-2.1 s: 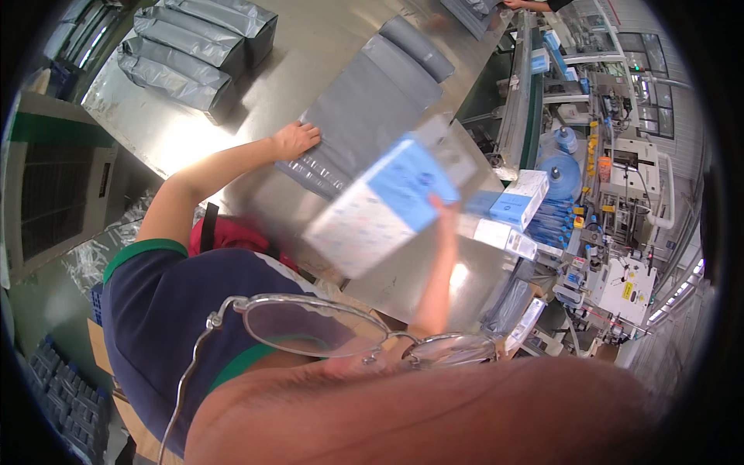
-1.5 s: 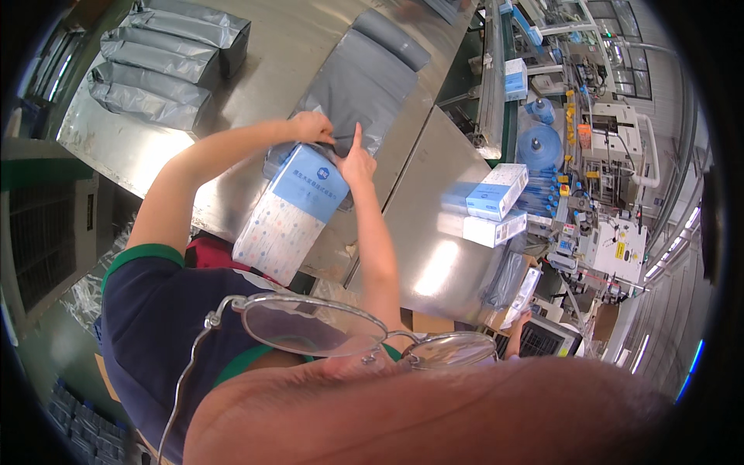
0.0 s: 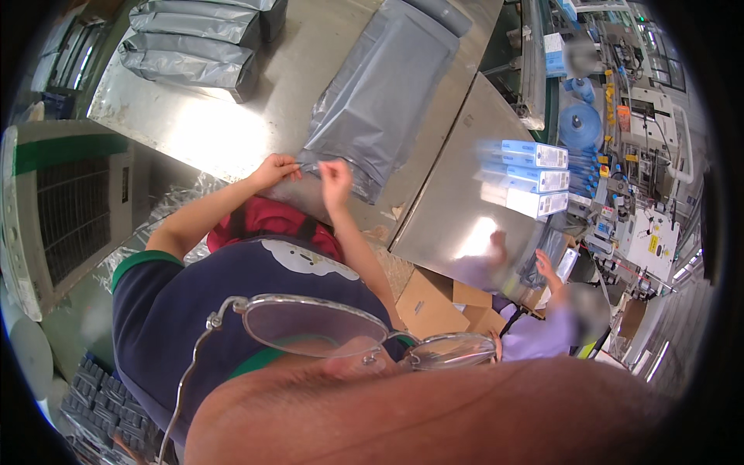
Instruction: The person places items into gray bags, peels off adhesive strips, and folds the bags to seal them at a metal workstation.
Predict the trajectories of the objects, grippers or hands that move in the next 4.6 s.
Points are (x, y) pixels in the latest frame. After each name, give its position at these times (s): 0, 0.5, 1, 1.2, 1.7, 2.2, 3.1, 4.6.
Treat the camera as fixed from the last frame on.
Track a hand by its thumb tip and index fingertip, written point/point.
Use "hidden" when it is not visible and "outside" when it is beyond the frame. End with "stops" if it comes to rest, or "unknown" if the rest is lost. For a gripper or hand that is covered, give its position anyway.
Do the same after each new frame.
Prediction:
blue and white tissue pack: hidden hidden hidden hidden hidden hidden (340, 153) (319, 170)
gray plastic mailer bag: (378, 105) (380, 100) (390, 88) (389, 90) (325, 126) (315, 134) (163, 104) (165, 75)
left hand: (299, 167)/(299, 175) (298, 144)/(316, 142) (337, 95)/(327, 99) (340, 91)/(329, 87) (283, 152)/(322, 106) (302, 159)/(327, 99) (157, 101)/(176, 81) (311, 114)/(310, 110)
right hand: (323, 164)/(327, 166) (384, 190)/(377, 173) (394, 140)/(400, 135) (368, 156)/(368, 141) (522, 106)/(530, 100) (513, 126)/(532, 116) (387, 156)/(375, 150) (383, 146)/(384, 144)

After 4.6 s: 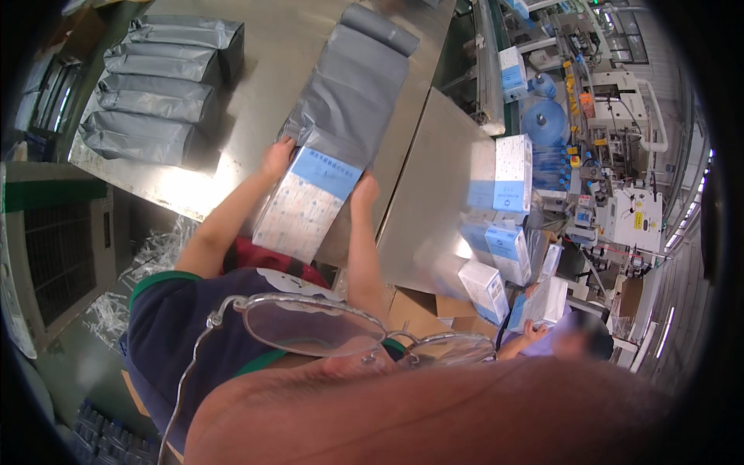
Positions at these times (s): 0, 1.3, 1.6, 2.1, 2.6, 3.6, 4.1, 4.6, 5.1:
blue and white tissue pack: (507, 251) (507, 251) (507, 251) (507, 251) (507, 251) (451, 162) (318, 173) (292, 181) (297, 176)
gray plastic mailer bag: (345, 105) (342, 135) (321, 118) (335, 109) (313, 142) (168, 72) outside stops
gray plastic mailer bag: hidden hidden hidden hidden (351, 60) (351, 60) (351, 60) (352, 52) (362, 47)
left hand: (292, 150)/(291, 146) (257, 184)/(261, 179) (258, 166)/(273, 162) (295, 121)/(288, 137) (249, 163)/(265, 112) (154, 75)/(164, 51) (289, 143)/(295, 135) (300, 126)/(302, 121) (319, 115)/(315, 110)
right hand: (364, 173)/(365, 171) (330, 261)/(334, 252) (341, 201)/(334, 193) (361, 155)/(358, 162) (390, 184)/(407, 161) (464, 183)/(477, 159) (355, 201)/(369, 182) (345, 146)/(346, 138) (349, 128)/(361, 105)

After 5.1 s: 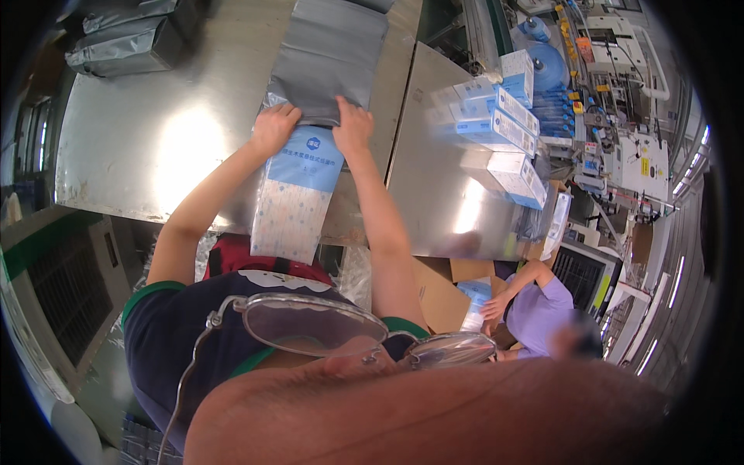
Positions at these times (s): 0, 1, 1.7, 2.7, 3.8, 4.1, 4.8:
blue and white tissue pack: hidden hidden hidden hidden (405, 141) (315, 177) (300, 187)
gray plastic mailer bag: (325, 64) (310, 119) (316, 120) (323, 91) (133, 122) hidden hidden
left hand: (300, 124)/(294, 120) (263, 191)/(254, 191) (258, 200)/(260, 208) (270, 122)/(266, 122) (244, 144)/(247, 131) (288, 128)/(291, 122) (288, 123)/(285, 114)
right hand: (335, 124)/(341, 97) (326, 236)/(327, 232) (266, 197)/(270, 196) (340, 151)/(342, 148) (440, 124)/(457, 104) (364, 145)/(375, 129) (357, 137)/(369, 128)

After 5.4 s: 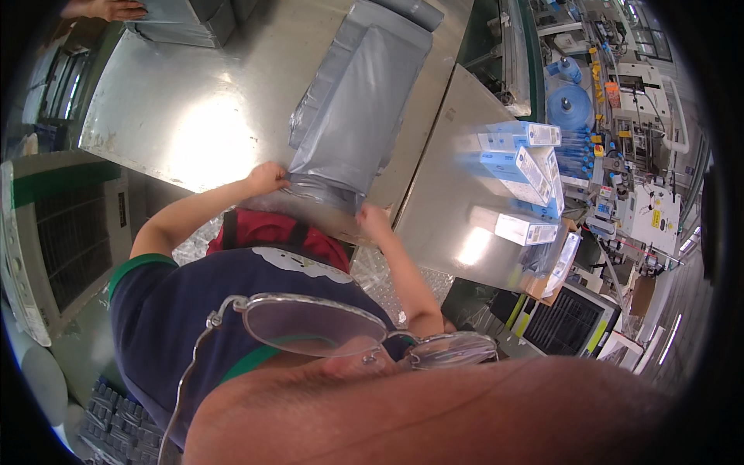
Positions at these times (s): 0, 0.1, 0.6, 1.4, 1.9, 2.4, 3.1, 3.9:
blue and white tissue pack: (517, 174) (517, 174) (517, 174) (517, 174) (517, 174) (494, 147) (323, 178) (322, 182)
gray plastic mailer bag: (358, 116) (354, 114) (350, 113) (370, 97) (379, 93) (174, 84) hidden hidden
gray plastic mailer bag: hidden hidden hidden hidden hidden (349, 86) (368, 71) (361, 85)
left hand: (289, 179)/(279, 178) (285, 183)/(272, 183) (278, 190)/(276, 197) (300, 104)/(296, 120) (312, 118)/(304, 75) (150, 82)/(169, 51) (320, 122)/(322, 114) (300, 144)/(295, 144)
right hand: (358, 217)/(360, 215) (352, 240)/(357, 236) (322, 203)/(324, 204) (389, 148)/(385, 151) (440, 146)/(457, 120) (494, 152)/(507, 132) (385, 144)/(386, 138) (370, 163)/(370, 163)

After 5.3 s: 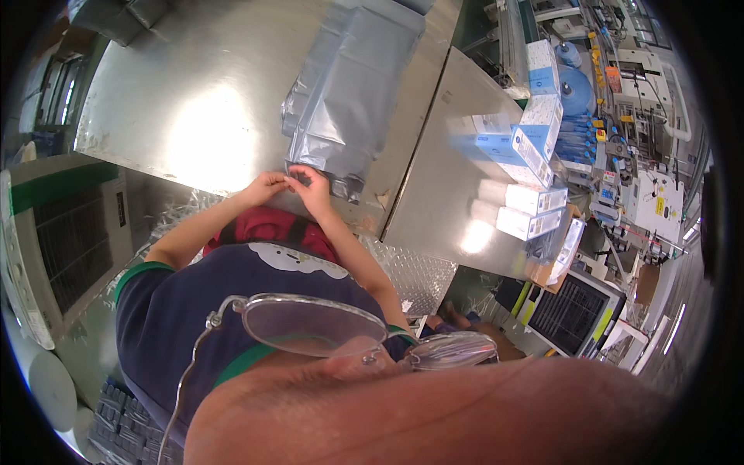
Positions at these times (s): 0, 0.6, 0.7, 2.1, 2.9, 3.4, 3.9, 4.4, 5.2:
blue and white tissue pack: (515, 156) (515, 156) (515, 156) (469, 132) (344, 171) (326, 178) (326, 167) hidden hidden
gray plastic mailer bag: (352, 102) (348, 103) (351, 102) (186, 55) stops
gray plastic mailer bag: hidden hidden hidden (359, 53) (359, 53) (357, 45) (359, 54) (352, 90) (350, 91)
left hand: (288, 183)/(293, 187) (274, 158)/(297, 153) (278, 156)/(299, 151) (234, 67)/(240, 61) (318, 118)/(323, 112) (349, 109)/(347, 107) (309, 112)/(308, 110) (295, 154)/(287, 155) (279, 142)/(301, 133)
right hand: (294, 178)/(298, 168) (370, 214)/(363, 196) (368, 197)/(359, 181) (485, 133)/(500, 104) (388, 136)/(394, 117) (366, 109)/(381, 89) (380, 132)/(381, 131) (352, 216)/(360, 211) (374, 262)/(373, 244)

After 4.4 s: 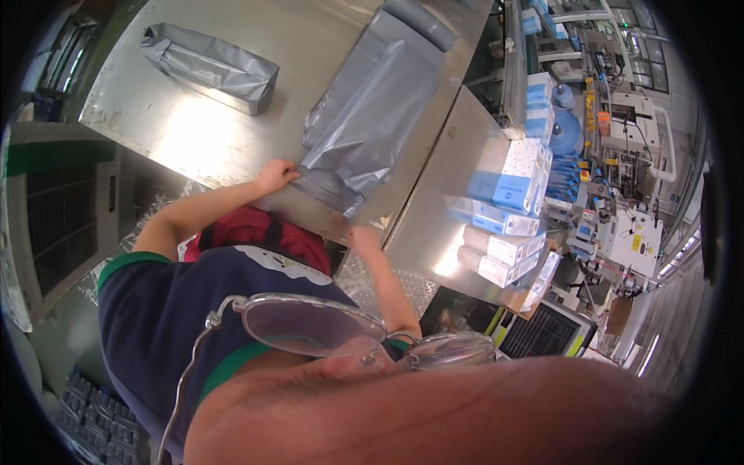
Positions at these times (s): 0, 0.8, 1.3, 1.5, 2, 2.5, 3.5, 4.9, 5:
blue and white tissue pack: (506, 221) (506, 221) (506, 221) (506, 221) (506, 221) (473, 207) (371, 160) (331, 167) (323, 168)
gray plastic mailer bag: (366, 122) (367, 125) (370, 102) (372, 103) (334, 128) (204, 97) (193, 55) stops
left hand: (298, 175)/(290, 174) (286, 161)/(309, 156) (313, 115)/(306, 131) (317, 120)/(310, 118) (277, 154)/(288, 99) (200, 127)/(233, 74) (357, 134)/(359, 131) (326, 122)/(330, 116) (328, 121)/(332, 115)
right hand: (345, 238)/(353, 235) (362, 284)/(363, 266) (390, 175)/(389, 173) (373, 161)/(372, 159) (494, 220)/(499, 207) (457, 202)/(473, 172) (410, 145)/(424, 132) (379, 136)/(380, 136) (372, 142)/(371, 137)

